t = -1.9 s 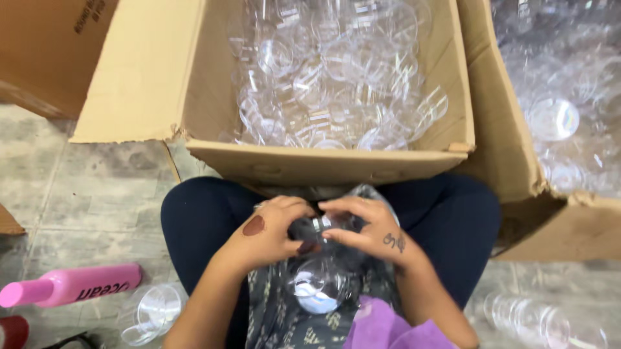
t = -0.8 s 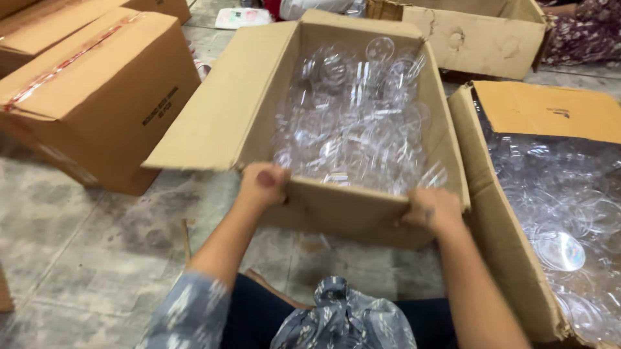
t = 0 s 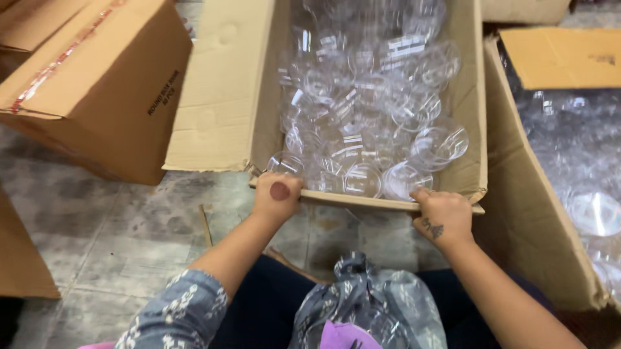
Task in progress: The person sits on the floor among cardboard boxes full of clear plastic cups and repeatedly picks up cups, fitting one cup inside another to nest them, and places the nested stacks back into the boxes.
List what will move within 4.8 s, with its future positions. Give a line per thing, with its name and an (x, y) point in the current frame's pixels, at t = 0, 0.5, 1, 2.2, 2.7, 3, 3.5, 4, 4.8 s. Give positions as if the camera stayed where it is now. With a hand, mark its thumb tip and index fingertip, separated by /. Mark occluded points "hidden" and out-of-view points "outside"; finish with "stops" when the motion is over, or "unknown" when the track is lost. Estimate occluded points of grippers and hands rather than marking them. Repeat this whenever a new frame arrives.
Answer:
large open cardboard box: (364, 97) (364, 166) (361, 152) (358, 146) (352, 132) (352, 139) (343, 275) stops
clear plastic cup: hidden hidden hidden hidden hidden hidden hidden (232, 241) (162, 254)
left hand: (296, 195)/(297, 192) (291, 237)/(295, 228) (301, 215)/(304, 204) (322, 207)/(316, 187) (326, 203)/(324, 188) (319, 215)/(319, 202) (294, 277)/(299, 272) (223, 269)/(214, 229) (189, 279)/(153, 253)
right hand: (421, 214)/(412, 194) (408, 264)/(398, 241) (401, 232)/(388, 212) (391, 226)/(385, 208) (388, 212)/(386, 199) (389, 218)/(389, 207) (423, 252)/(415, 249) (430, 258)/(431, 246) outside

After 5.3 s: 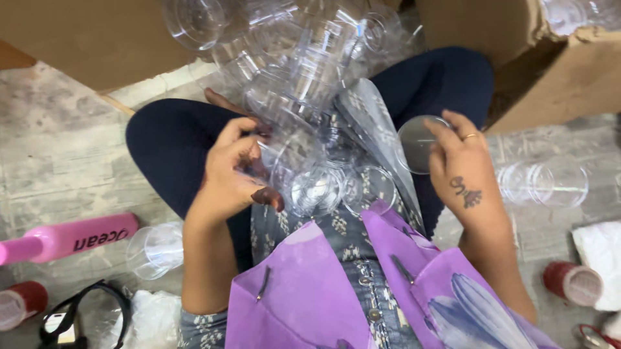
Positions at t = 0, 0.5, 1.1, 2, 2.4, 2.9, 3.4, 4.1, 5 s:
clear plastic cup: (286, 160) (345, 176) (374, 189) (390, 207) (370, 188) (380, 193) (602, 178) (587, 186) (606, 191)
clear round plastic lid: (425, 143) (436, 159) (400, 190) (417, 209) (422, 195) (408, 197) (619, 179) (601, 186) (614, 194)
left hand: (285, 204)/(248, 166) (349, 219)/(330, 139) (389, 230)/(373, 146) (390, 251)/(409, 194) (392, 228)/(377, 154) (396, 240)/(381, 160) (323, 181)/(303, 127) (306, 199)/(277, 138) (304, 191)/(276, 128)
right hand: (426, 152)/(424, 121) (415, 208)/(456, 111) (399, 236)/(407, 155) (405, 249)/(414, 166) (400, 241)/(434, 161) (396, 239)/(409, 159) (562, 204)/outside (525, 206)/outside (489, 182)/(551, 208)

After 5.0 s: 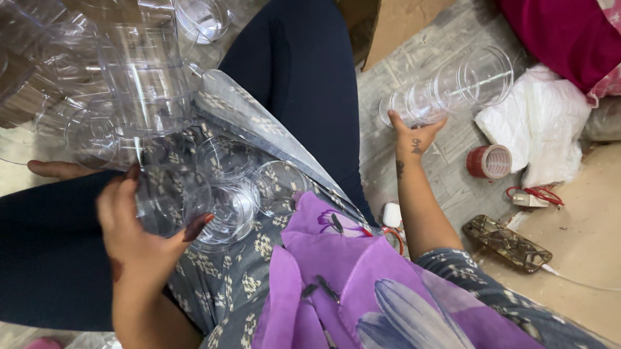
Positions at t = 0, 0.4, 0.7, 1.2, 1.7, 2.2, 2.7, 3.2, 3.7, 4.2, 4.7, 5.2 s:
clear plastic cup: (477, 79) (480, 57) (486, 22) (427, 95) (427, 95) (427, 95) (427, 95) hidden hidden hidden hidden hidden
clear round plastic lid: (486, 76) (488, 55) (498, 18) hidden hidden hidden hidden hidden hidden hidden hidden hidden
stack of clear plastic cups: (435, 95) (436, 76) (442, 46) (433, 55) stops
clear plastic cup: (173, 199) (142, 209) (114, 202) (87, 224) (175, 217) (218, 213) (201, 213) (243, 225) (256, 223) (409, 118) (424, 102) (420, 105)
clear round plastic lid: (279, 187) (279, 187) (279, 187) (277, 185) (265, 194) (266, 201) (264, 194) (273, 211) (281, 210) (420, 112) (430, 98) (426, 110)
clear plastic cup: hidden hidden hidden hidden hidden hidden hidden hidden hidden hidden (90, 139) (113, 144)
left hand: (210, 218)/(135, 173) (186, 225)/(84, 187) (174, 222)/(35, 202) (27, 279)/(56, 180) (134, 260)/(148, 165) (254, 246)/(188, 164) (242, 245)/(167, 170) (283, 250)/(216, 195) (288, 250)/(228, 189) (187, 179)/(103, 143) (130, 137)/(61, 134) (175, 150)/(85, 105)
right hand: (390, 110)/(447, 108) (385, 90)/(429, 82) (391, 63)/(441, 56) (294, 196)/(274, 149) (284, 227)/(229, 173) (267, 236)/(237, 196) (283, 235)/(247, 148) (291, 247)/(239, 183) (293, 246)/(246, 179) (407, 146)/(426, 79) (405, 113)/(447, 88) (289, 161)/(286, 134)

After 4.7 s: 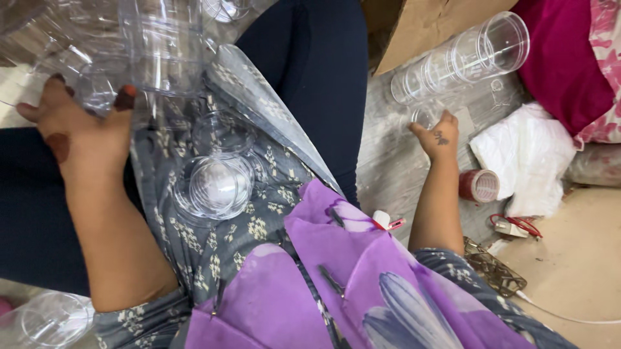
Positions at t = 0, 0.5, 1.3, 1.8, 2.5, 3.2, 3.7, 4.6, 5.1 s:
clear plastic cup: (92, 85) (116, 93) (198, 238) (241, 245) (254, 194) (449, 103) (427, 112) stops
clear round plastic lid: hidden hidden (260, 176) (289, 191) (298, 159) (467, 101) hidden hidden (429, 114)
clear plastic cup: hidden hidden hidden hidden hidden hidden (130, 65) (115, 67) (135, 75)
left hand: (132, 96)/(59, 80) (177, 117)/(90, 55) (255, 212)/(197, 126) (291, 230)/(232, 141) (262, 167)/(251, 156) (195, 120)/(108, 64) (165, 85)/(94, 45) (81, 99)/(94, 1) (84, 89)/(122, 15)
right hand: (407, 124)/(450, 107) (293, 145)/(294, 117) (272, 219)/(290, 191) (299, 227)/(280, 158) (305, 199)/(278, 113) (429, 120)/(476, 108) (351, 37)/(335, 35) outside (222, 148)/(220, 128)

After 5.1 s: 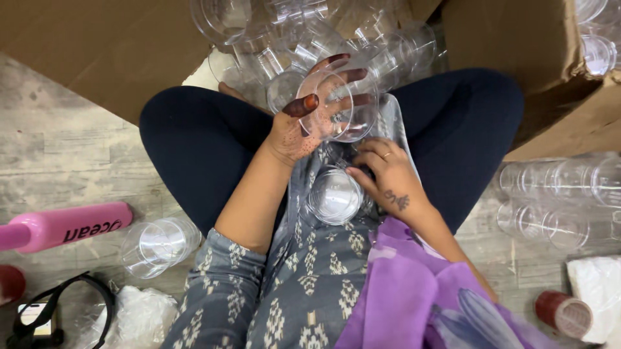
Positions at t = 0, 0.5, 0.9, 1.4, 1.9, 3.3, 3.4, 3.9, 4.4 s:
clear plastic cup: (337, 102) (365, 141) (378, 143) (376, 148) (608, 236) hidden hidden hidden hidden
clear round plastic lid: (357, 165) (407, 134) (402, 143) (400, 150) outside hidden hidden hidden hidden
left hand: (312, 102)/(344, 58) (357, 149)/(371, 103) (379, 186)/(376, 109) (381, 183)/(376, 113) (377, 172)/(381, 117) (352, 143)/(348, 100) (356, 143)/(351, 103) (408, 147)/(403, 106) (364, 149)/(355, 89)
right hand: (352, 174)/(359, 158) (446, 116)/(416, 121) (383, 162)/(401, 104) (379, 165)/(395, 111) (574, 237)/outside (483, 100)/(483, 97) (484, 108)/(485, 105) (529, 131)/(534, 131) (385, 179)/(403, 146)

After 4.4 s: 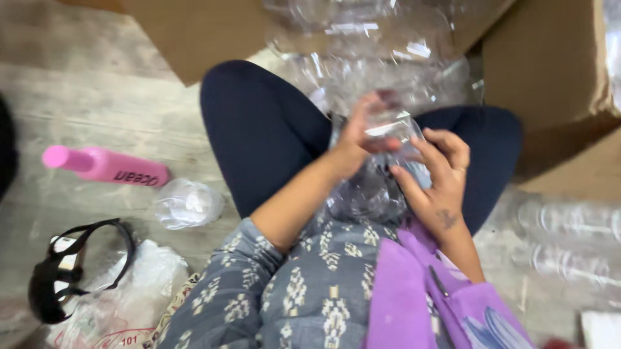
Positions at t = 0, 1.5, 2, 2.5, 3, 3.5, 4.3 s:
clear plastic cup: (390, 134) (391, 148) (394, 156) (401, 159) (403, 161) (399, 163) (391, 162)
clear round plastic lid: (415, 160) (414, 155) (416, 162) (424, 163) (427, 166) (424, 168) (414, 169)
left hand: (380, 145)/(382, 95) (387, 182)/(402, 120) (394, 191)/(403, 125) (394, 187)/(402, 131) (397, 200)/(404, 131) (397, 197)/(407, 135) (398, 196)/(402, 130)
right hand: (395, 171)/(415, 143) (395, 187)/(420, 122) (401, 189)/(421, 129) (406, 188)/(423, 130) (410, 189)/(421, 136) (408, 194)/(423, 136) (398, 203)/(418, 138)

